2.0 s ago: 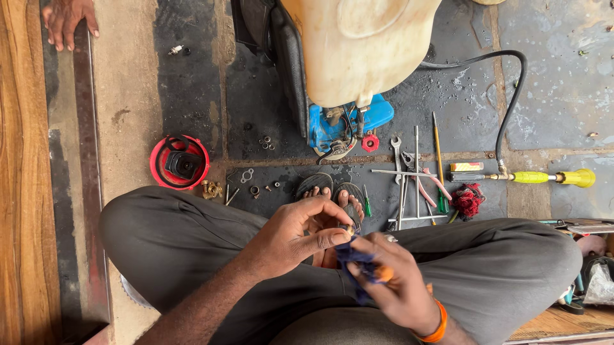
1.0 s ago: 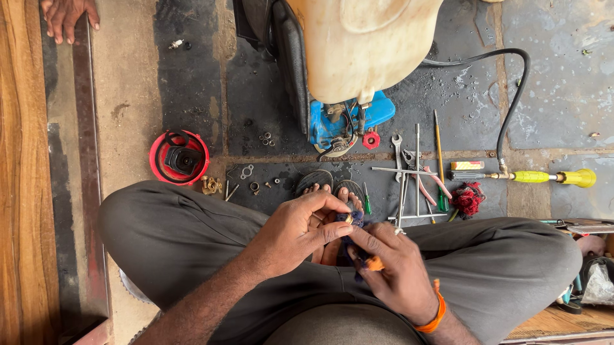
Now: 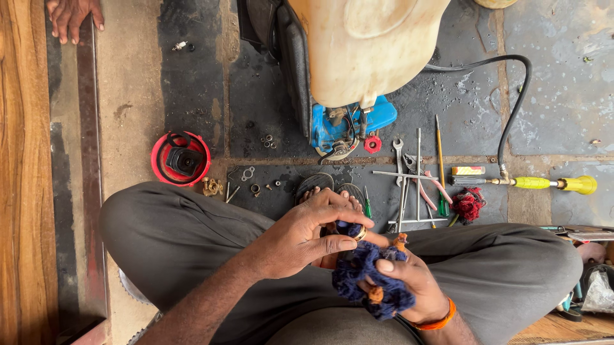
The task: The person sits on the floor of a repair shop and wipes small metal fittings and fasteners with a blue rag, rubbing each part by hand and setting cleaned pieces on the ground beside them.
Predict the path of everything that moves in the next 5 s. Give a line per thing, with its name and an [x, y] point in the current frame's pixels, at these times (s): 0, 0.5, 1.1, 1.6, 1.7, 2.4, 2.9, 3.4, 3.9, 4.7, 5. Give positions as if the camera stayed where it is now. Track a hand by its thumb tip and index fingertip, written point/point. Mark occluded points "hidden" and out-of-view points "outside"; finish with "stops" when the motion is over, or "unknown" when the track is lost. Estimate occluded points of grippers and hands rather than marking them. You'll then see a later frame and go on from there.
blue and orange rag: [370, 276] [369, 270] [374, 272] [389, 240] [383, 232] [401, 234] [381, 192] [387, 210] [417, 202] [385, 190] [417, 191]
short brass ring nut: [360, 234] [359, 230] [357, 229] [366, 219] [368, 214] [345, 180] [359, 198] [363, 201] [368, 205] [375, 246] [376, 258]
left hand: [353, 244]/[365, 225] [354, 243]/[363, 223] [358, 244]/[368, 222] [366, 234]/[374, 210] [366, 228]/[369, 205] [336, 176]/[346, 184] [352, 191]/[360, 205] [362, 209]/[366, 221] [360, 201]/[366, 210] [377, 230]/[380, 242] [380, 246]/[400, 217]
right hand: [381, 262]/[353, 234] [376, 266]/[353, 233] [391, 259]/[366, 235] [407, 220]/[377, 207] [395, 211]/[363, 198] [415, 210]/[408, 201] [386, 212]/[384, 170] [374, 213]/[371, 196] [457, 177]/[423, 184] [406, 194]/[377, 182] [444, 173]/[417, 179]

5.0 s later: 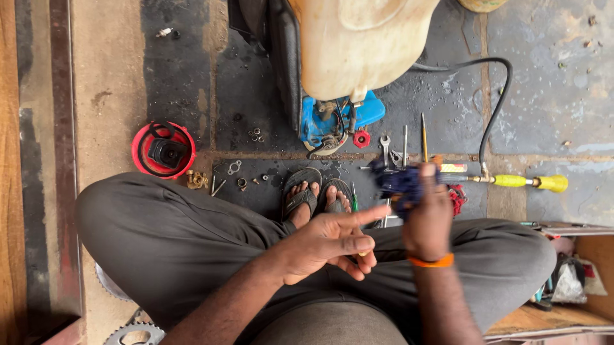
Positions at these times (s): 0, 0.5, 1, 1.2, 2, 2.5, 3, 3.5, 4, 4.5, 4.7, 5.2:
blue and orange rag: [404, 186] [386, 218] [361, 216] [361, 221] [370, 206] [373, 242] [407, 226] [403, 219] [404, 213] [417, 192] [414, 190] [340, 192]
short brass ring nut: [364, 251] [340, 213] hidden hidden hidden hidden [348, 196] [355, 193] [358, 188] [339, 189] [343, 188] hidden
left hand: [368, 239]/[387, 211] [337, 192]/[347, 213] [352, 203]/[344, 207] [358, 199]/[351, 204] [359, 191]/[349, 205] [386, 219]/[364, 213] [344, 177]/[357, 191] [351, 184]/[373, 187] [357, 200]/[370, 171] [336, 186]/[356, 189] [334, 183]/[353, 191] [330, 197]/[342, 188]
right hand: [430, 169]/[404, 174] [408, 219]/[389, 199] [350, 228]/[361, 212] [349, 232]/[359, 219] [362, 216]/[368, 197] [377, 218]/[369, 213] [427, 200]/[402, 199] [424, 195]/[399, 184] [410, 206]/[408, 188] [456, 182]/[415, 163] [434, 194]/[415, 158] [333, 219]/[344, 169]

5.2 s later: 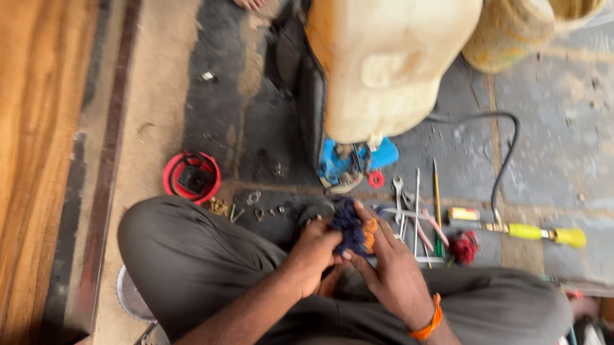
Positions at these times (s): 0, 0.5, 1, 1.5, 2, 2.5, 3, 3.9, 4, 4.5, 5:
blue and orange rag: [354, 229] [358, 245] [364, 289] [407, 230] [357, 241] [412, 233] [364, 232] [406, 228] [393, 229] [394, 236] [410, 218]
short brass ring nut: hidden hidden hidden [345, 232] [343, 226] [342, 220] [346, 223] [354, 228] [355, 230] [343, 225] [261, 160]
left hand: [343, 234]/[355, 226] [348, 243]/[344, 236] [347, 288]/[345, 290] [342, 225]/[339, 246] [343, 232]/[348, 241] [338, 218]/[340, 222] [342, 246]/[341, 229] [348, 226]/[354, 236] [346, 226]/[352, 237] [335, 217]/[340, 231] [273, 153]/[259, 148]
right hand: [346, 255]/[359, 207] [363, 265]/[362, 234] [365, 303]/[360, 289] [410, 237]/[401, 213] [355, 250]/[351, 225] [416, 222]/[403, 225] [364, 242]/[360, 217] [429, 218]/[394, 215] [394, 233]/[379, 219] [409, 223]/[393, 220] [425, 206]/[407, 205]

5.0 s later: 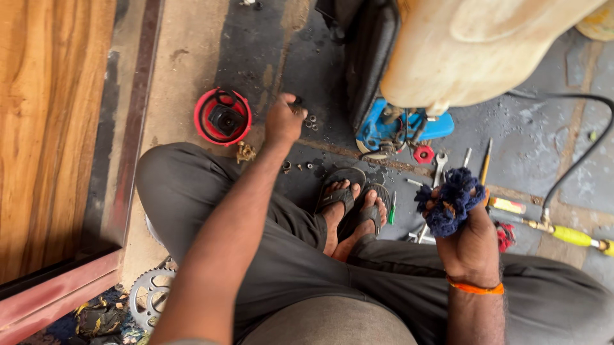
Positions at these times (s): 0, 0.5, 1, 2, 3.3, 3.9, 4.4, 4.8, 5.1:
blue and orange rag: [450, 200] [442, 200] [437, 197] [418, 189] [439, 199] [398, 207] [405, 238] [436, 240] [425, 224]
short brass ring nut: [296, 107] hidden hidden hidden [292, 153] stops
brass sleeve fitting: [286, 167] hidden hidden hidden [393, 181] [395, 185] [398, 188] [400, 191] [398, 195]
left hand: [311, 102]/[297, 93] [299, 149]/[295, 141] [290, 146]/[289, 144] [300, 157]/[291, 150] [386, 181]/[397, 170] [393, 183]/[389, 195] [408, 212]/[405, 202] [389, 182]/[402, 186] [392, 186]/[395, 200]
right hand: [472, 191]/[451, 185] [459, 191]/[443, 184] [455, 187]/[437, 183] [429, 178]/[413, 175] [427, 207]/[448, 188] [392, 229]/[395, 198] [423, 232]/[404, 219] [468, 235]/[429, 218] [422, 223]/[432, 207]

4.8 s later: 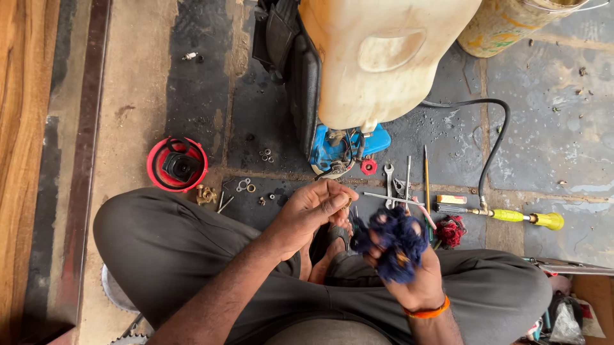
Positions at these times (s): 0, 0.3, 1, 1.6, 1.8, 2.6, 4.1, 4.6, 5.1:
blue and orange rag: [394, 242] [382, 229] [374, 247] [411, 246] [405, 238] [382, 280] [403, 228] [388, 224] [391, 225]
brass sleeve fitting: [347, 201] [350, 206] [351, 211] [353, 216] [350, 217] hidden [350, 217] [347, 213] [350, 221]
left hand: [342, 197]/[355, 199] [346, 201]/[353, 213] [371, 231]/[358, 228] [348, 201]/[359, 221] [343, 201]/[353, 225] [366, 226]/[369, 226] [344, 208]/[356, 215] [338, 204]/[356, 206] [346, 215]/[355, 215]
right hand: [419, 231]/[384, 224] [380, 230]/[385, 213] [370, 230]/[369, 230] [427, 223]/[406, 217] [407, 224]/[402, 214] [389, 242]/[373, 254] [417, 210]/[402, 206] [405, 218]/[386, 207] [412, 216]/[399, 203]

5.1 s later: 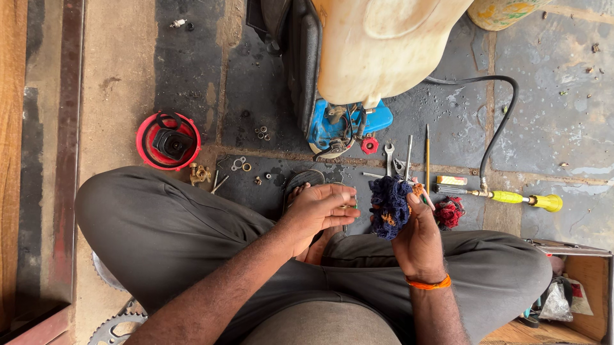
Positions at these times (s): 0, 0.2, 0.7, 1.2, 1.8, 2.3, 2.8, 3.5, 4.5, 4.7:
blue and orange rag: [390, 205] [385, 208] [368, 202] [363, 205] [354, 212] [382, 217] [395, 205] [390, 202] [401, 210] [400, 206]
brass sleeve fitting: [348, 201] [339, 201] hidden hidden hidden [362, 202] [355, 203] [374, 229] [351, 193] [345, 188]
left hand: [344, 194]/[353, 195] [348, 207]/[355, 195] [344, 192]/[357, 209] [353, 194]/[352, 198] [336, 176]/[351, 185] [352, 194]/[366, 194] [351, 198]/[353, 201] [366, 217]/[370, 234] [342, 187]/[351, 197] [344, 187]/[348, 187]
right hand: [413, 196]/[399, 182] [409, 197]/[393, 187] [365, 216]/[363, 186] [362, 215]/[369, 197] [342, 218]/[350, 193] [374, 206]/[369, 196] [415, 187]/[394, 183] [400, 184]/[389, 183] [408, 203]/[401, 191] [442, 191]/[404, 187]

